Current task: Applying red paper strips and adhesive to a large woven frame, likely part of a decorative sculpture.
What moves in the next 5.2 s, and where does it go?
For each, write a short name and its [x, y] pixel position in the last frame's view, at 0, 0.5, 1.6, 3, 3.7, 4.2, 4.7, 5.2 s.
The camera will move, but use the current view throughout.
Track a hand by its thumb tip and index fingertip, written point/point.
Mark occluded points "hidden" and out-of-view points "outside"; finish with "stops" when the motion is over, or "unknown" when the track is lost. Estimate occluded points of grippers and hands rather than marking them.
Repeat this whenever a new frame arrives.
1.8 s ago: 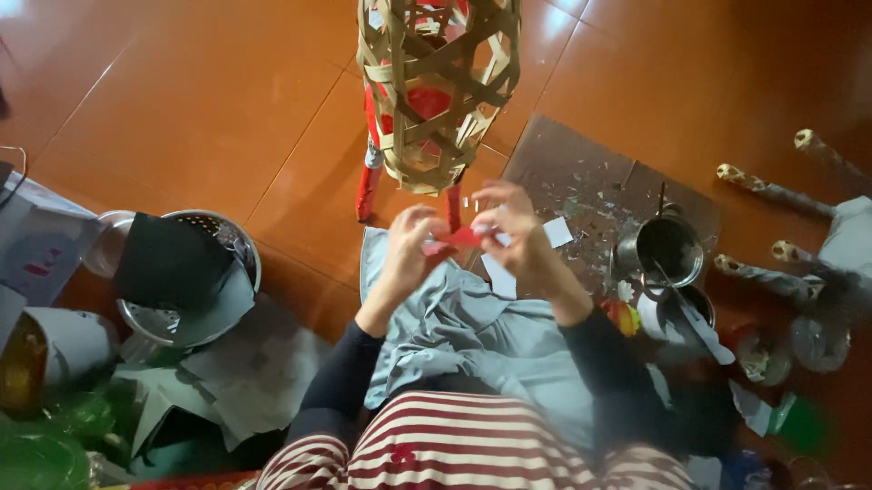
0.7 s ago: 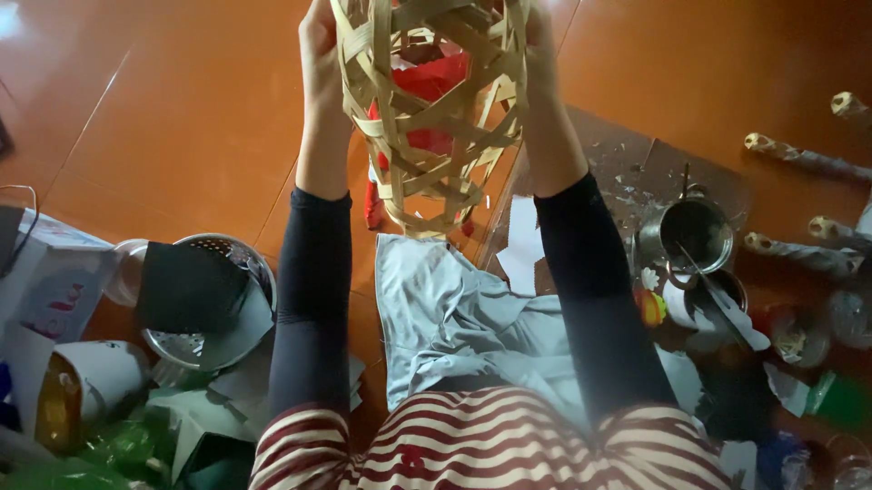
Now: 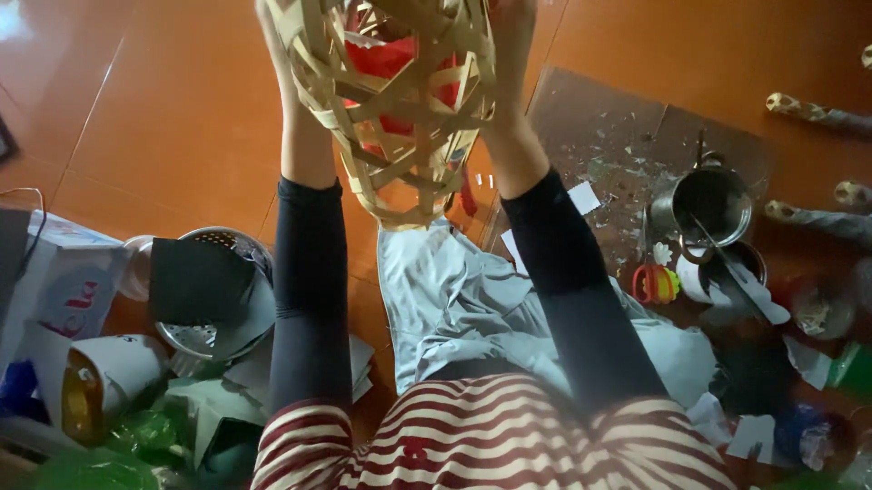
woven bamboo animal frame with red paper: [395, 98] [395, 98] [390, 82] [351, 135] [406, 147] [401, 154] [399, 157] [394, 162]
left hand: [352, 36]/[361, 15] [350, 109]/[373, 99] [307, 57]/[328, 44] [361, 165]/[353, 158] [368, 182]/[362, 172] [374, 186]/[359, 157] [375, 185]/[355, 160] [382, 175]/[367, 154]
right hand: [478, 11]/[467, 18] [491, 18]/[473, 19] [469, 57]/[456, 50] [431, 159]/[434, 142] [443, 176]/[445, 167] [446, 188]/[447, 149] [445, 195]/[454, 146] [443, 178]/[439, 154]

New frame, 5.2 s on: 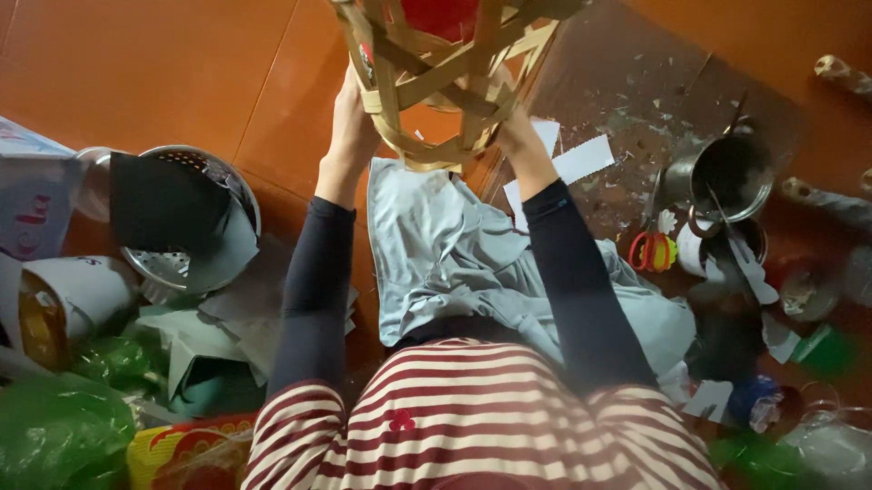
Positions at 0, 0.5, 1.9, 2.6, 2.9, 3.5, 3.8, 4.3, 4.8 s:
woven bamboo animal frame with red paper: [439, 68] [427, 85] outside [376, 58] [386, 88] [442, 107] [456, 109] [461, 98] [450, 107]
left hand: [396, 85]/[380, 53] [389, 91]/[384, 62] [385, 187]/[386, 185] [397, 138]/[393, 131] [443, 138]/[435, 130] [388, 123]/[381, 103] [399, 128]/[383, 110] [376, 127]/[368, 120] [385, 141]/[384, 120]
right hand: [468, 97]/[466, 65] [473, 128]/[508, 76] outside outside [457, 140]/[457, 89] [469, 130]/[456, 124] [466, 150]/[463, 136] [473, 152]/[467, 140] [485, 186]/[490, 169]

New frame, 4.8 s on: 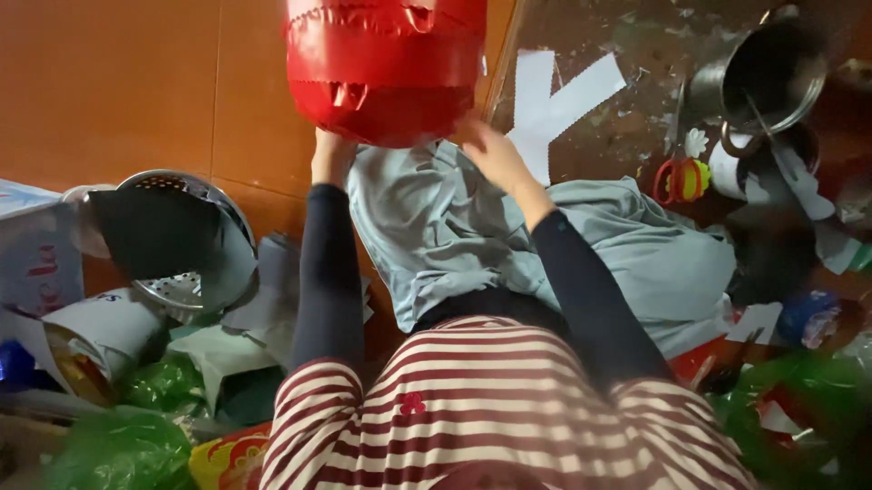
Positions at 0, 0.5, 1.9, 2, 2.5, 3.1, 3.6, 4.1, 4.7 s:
woven bamboo animal frame with red paper: [386, 68] [329, 67] stops
red paper strip with white back: [533, 112] [505, 121] [484, 136] [486, 136] [490, 131] [492, 128] [494, 131] [487, 136] [503, 135]
thin glue brush stick: [766, 127] [766, 127] [662, 131] [653, 128] [524, 133] [514, 210] [528, 204] [519, 130] [682, 98]
left hand: [357, 121]/[351, 99] [480, 182]/[481, 173] [471, 162]/[482, 161] [475, 164]/[485, 162] [479, 167]/[489, 158] [481, 174]/[491, 164] [475, 169]/[487, 161] [462, 190]/[464, 162] [475, 169]/[475, 162]
right hand: [465, 145]/[469, 125] [505, 182]/[506, 166] [650, 160]/[648, 155] [643, 154]/[629, 155] [549, 166]/[548, 144] [533, 237]/[526, 224] [544, 250]/[541, 232] [518, 162]/[517, 147] [663, 112]/[642, 107]

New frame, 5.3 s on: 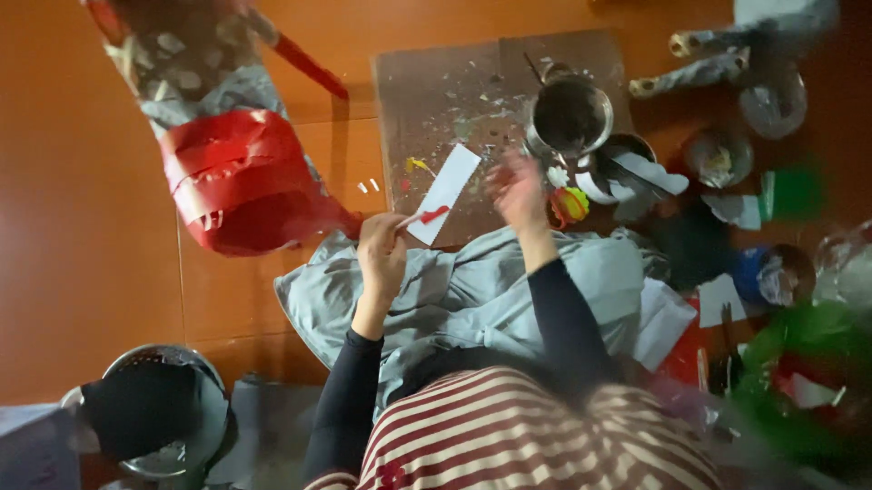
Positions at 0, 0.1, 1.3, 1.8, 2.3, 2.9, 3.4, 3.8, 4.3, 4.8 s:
red paper strip with white back: [425, 216] [431, 223] [170, 46] [184, 56] [183, 53] [213, 122] stops
red paper strip with white back: [446, 191] [446, 191] [446, 191] [446, 191] [446, 191] [434, 179] [437, 176] [453, 179] [439, 173] [444, 197]
thin glue brush stick: [606, 159] [606, 159] [606, 159] [606, 159] [606, 159] [587, 150] [573, 143] [561, 138] [497, 172] [450, 170]
left hand: [399, 231]/[401, 221] [401, 233]/[406, 221] [157, 74]/[183, 99] [166, 85]/[188, 83] [159, 100]/[161, 74] [155, 231]/[177, 221] [421, 222]/[409, 212] [433, 219]/[416, 209] [437, 214]/[418, 212] [439, 236]/[444, 228]
right hand: [517, 173]/[508, 169] [450, 217]/[442, 195] [303, 46]/[295, 52] [318, 81]/[296, 94] [319, 66]/[306, 56] [445, 134]/[448, 120] [563, 157]/[566, 151] [567, 179]/[561, 178] [515, 205]/[509, 191] [476, 203]/[467, 185]

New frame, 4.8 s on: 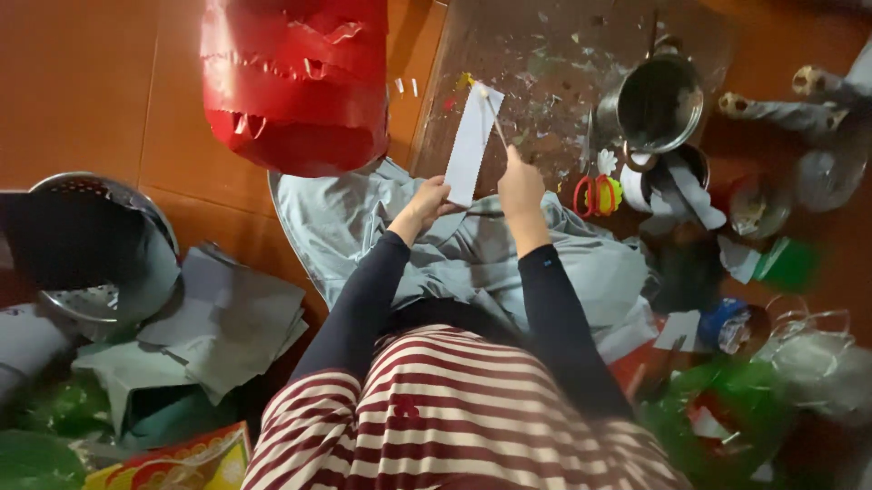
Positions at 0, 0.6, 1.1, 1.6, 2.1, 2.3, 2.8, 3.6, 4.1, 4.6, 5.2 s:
red paper strip with white back: [471, 144] [475, 136] [470, 142] [466, 134] [484, 162] [490, 135] outside outside outside outside outside
thin glue brush stick: [496, 122] [478, 235] [487, 120] [584, 130] [651, 142] stops
left hand: [453, 186]/[461, 179] [449, 174]/[459, 175] [449, 184]/[457, 183] [445, 180]/[448, 172] [469, 161]/[473, 151] [468, 145]/[472, 130] outside outside outside outside [304, 180]/[326, 195]
right hand: [511, 171]/[509, 148] [494, 267]/[493, 256] [491, 167]/[492, 142] [576, 153]/[572, 145] [554, 151]/[540, 151] [507, 136]/[503, 124] outside outside outside outside [475, 169]/[469, 163]

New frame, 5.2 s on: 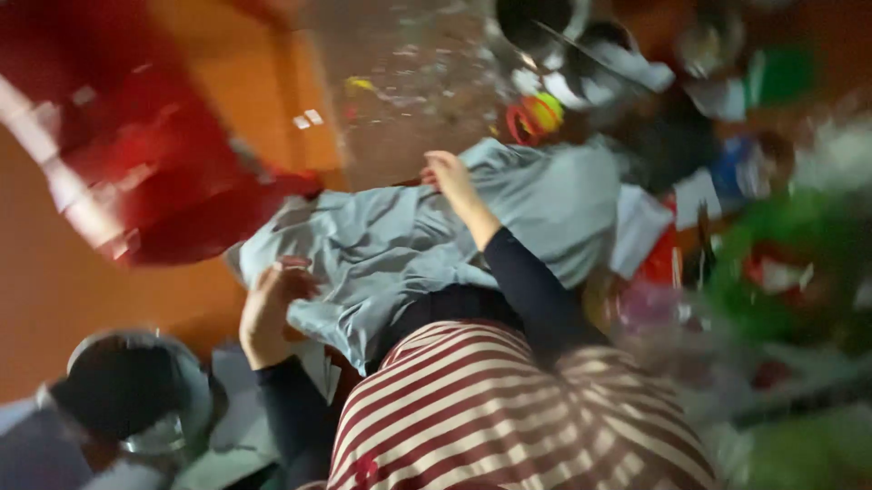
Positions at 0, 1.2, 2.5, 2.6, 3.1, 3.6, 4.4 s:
stack of red and white paper strips: [659, 256] [648, 238] [358, 226] [354, 228] [346, 204] [366, 218] [379, 206]
red paper strip with white back: hidden hidden [378, 218] [373, 220] [369, 197] [353, 169] [404, 236]
left hand: [274, 262]/[303, 262] [418, 254]/[429, 262] [359, 184]/[381, 168] [362, 188]/[381, 170] [362, 184]/[377, 168] [360, 174]/[396, 171] [397, 206]/[419, 186]
right hand: [431, 158]/[424, 154] [652, 240]/[661, 237] [390, 174]/[377, 151] [372, 180]/[348, 158] [372, 172]/[361, 156] [405, 241]/[398, 242] [427, 176]/[420, 158]

